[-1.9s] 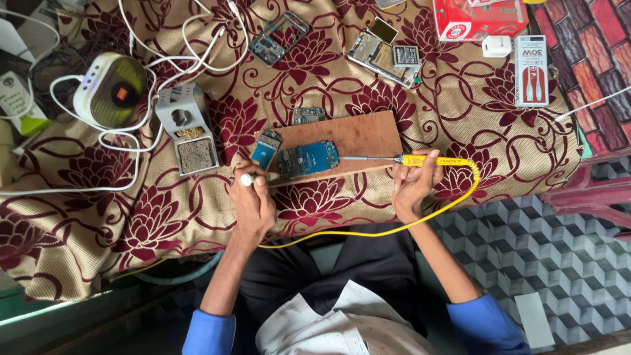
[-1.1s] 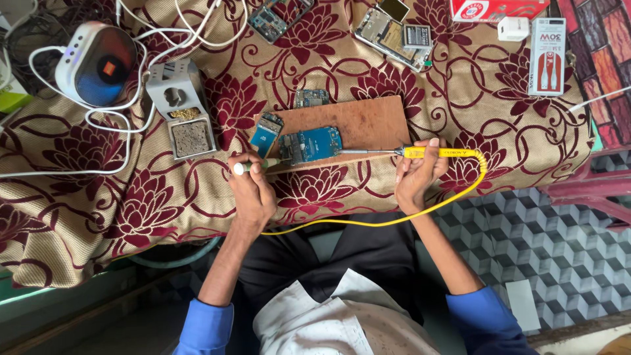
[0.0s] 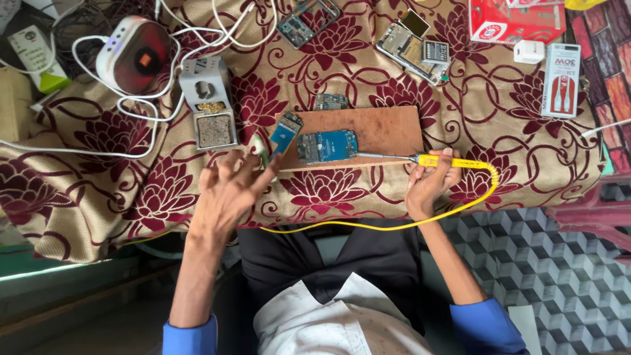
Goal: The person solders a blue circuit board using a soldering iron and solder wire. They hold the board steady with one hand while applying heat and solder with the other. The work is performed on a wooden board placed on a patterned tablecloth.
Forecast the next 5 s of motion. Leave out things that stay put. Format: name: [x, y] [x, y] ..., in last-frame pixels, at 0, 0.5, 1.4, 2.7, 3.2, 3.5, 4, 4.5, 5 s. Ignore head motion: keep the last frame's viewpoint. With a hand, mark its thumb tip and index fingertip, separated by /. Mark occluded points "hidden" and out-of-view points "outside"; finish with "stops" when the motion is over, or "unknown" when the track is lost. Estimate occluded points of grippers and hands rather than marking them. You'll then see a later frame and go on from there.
green screwdriver with white cap: [261, 152] [246, 148] [246, 148] [246, 148] [249, 149] [248, 149] [251, 154] [271, 161] [275, 161]
left hand: [249, 178]/[274, 159] [186, 133]/[188, 120] [146, 75]/[112, 41] [272, 175]/[263, 171] [258, 157]/[234, 159] [253, 162]/[241, 158] [244, 164]/[238, 160] [261, 173]/[261, 159] [274, 171]/[272, 159]

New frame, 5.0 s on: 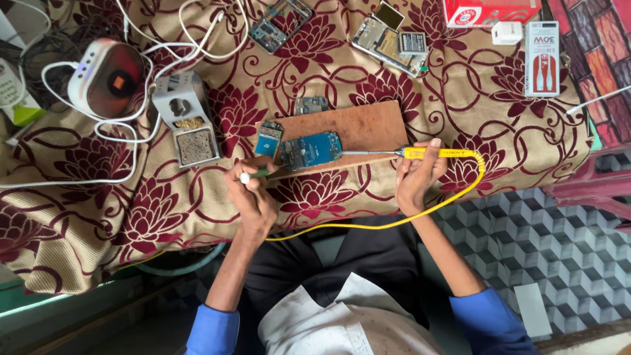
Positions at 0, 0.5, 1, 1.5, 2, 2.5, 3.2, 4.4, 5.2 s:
green screwdriver with white cap: [258, 174] [241, 176] [264, 179] [262, 194] [262, 194] [262, 194] [262, 194] [248, 171] [260, 168]
left hand: [257, 184]/[255, 172] [249, 174]/[247, 166] [257, 187]/[264, 174] [248, 194]/[237, 173] [113, 100]/[73, 90] [101, 109]/[84, 88] [172, 153]/[132, 134] [245, 193]/[238, 180] [242, 182]/[250, 143]

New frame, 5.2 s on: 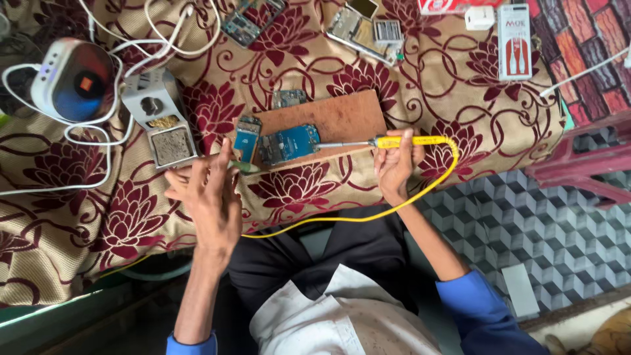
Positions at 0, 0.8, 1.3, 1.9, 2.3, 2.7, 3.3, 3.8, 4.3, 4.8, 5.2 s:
yellow soldering iron: [387, 142] [387, 143] [387, 143] [386, 144] [384, 140] [384, 140] [387, 138] [389, 127] [393, 133] [403, 135] [400, 126]
green screwdriver with white cap: [240, 166] [241, 160] [248, 176] [247, 181] [251, 182] [253, 184] [260, 188] [253, 180] [235, 164] [249, 170] [249, 171]
left hand: [221, 181]/[227, 140] [251, 162]/[224, 134] [246, 176]/[220, 172] [250, 177]/[221, 176] [259, 183]/[235, 178] [259, 182]/[242, 182] [260, 194]/[264, 173] [255, 182]/[248, 168] [239, 170]/[205, 144] [250, 175]/[219, 158] [253, 178]/[222, 165]
right hand: [412, 133]/[392, 137] [415, 135]/[393, 137] [410, 134]/[391, 139] [408, 134]/[390, 139] [408, 130]/[389, 134] [409, 131]/[389, 135] [416, 132]/[395, 131] [411, 125]/[391, 121] [408, 132]/[393, 124] [421, 127]/[403, 129] [419, 120]/[401, 124]

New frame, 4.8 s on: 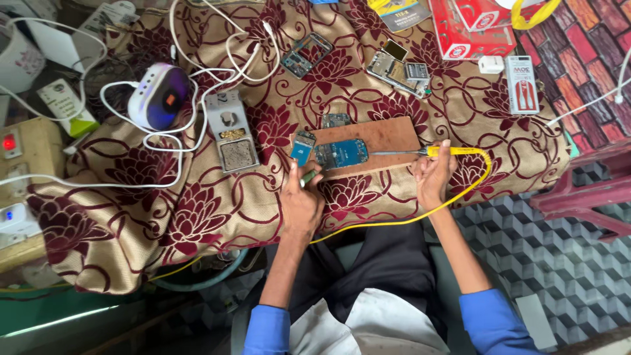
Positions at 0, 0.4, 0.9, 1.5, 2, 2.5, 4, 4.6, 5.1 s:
yellow soldering iron: [434, 151] [432, 144] [424, 156] [421, 156] [417, 155] [414, 149] [416, 150] [407, 169] [409, 163]
green screwdriver with white cap: [309, 177] [309, 177] [308, 180] [321, 181] [312, 184] [310, 182] [308, 185] [310, 202] [305, 196]
left hand: [307, 183]/[295, 161] [310, 185]/[297, 166] [309, 184]/[303, 167] [317, 188]/[323, 170] [312, 186]/[313, 174] [307, 184]/[314, 176] [308, 197]/[316, 183] [299, 180]/[305, 162] [305, 177]/[311, 161]
right hand: [450, 143]/[433, 147] [448, 137]/[432, 142] [442, 150]/[425, 150] [437, 146]/[421, 149] [432, 146]/[417, 149] [429, 142]/[416, 144] [432, 142]/[416, 144] [419, 160]/[406, 161] [420, 158]/[405, 160]

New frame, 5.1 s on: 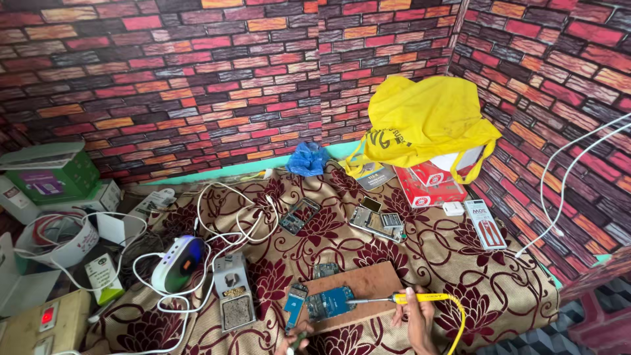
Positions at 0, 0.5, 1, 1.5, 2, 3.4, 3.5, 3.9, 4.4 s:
left hand: [298, 320]/[302, 303] [301, 329]/[301, 315] [300, 345]/[300, 334] [300, 342]/[298, 333] [305, 343]/[301, 335] [296, 335]/[297, 329] stops
right hand: [411, 293]/[398, 295] [416, 292]/[403, 294] [424, 287]/[410, 288] [416, 286]/[406, 289] [413, 287]/[404, 290] [417, 285]/[405, 285] [412, 285]/[404, 286] [416, 285]/[409, 290] [426, 286]/[416, 291]

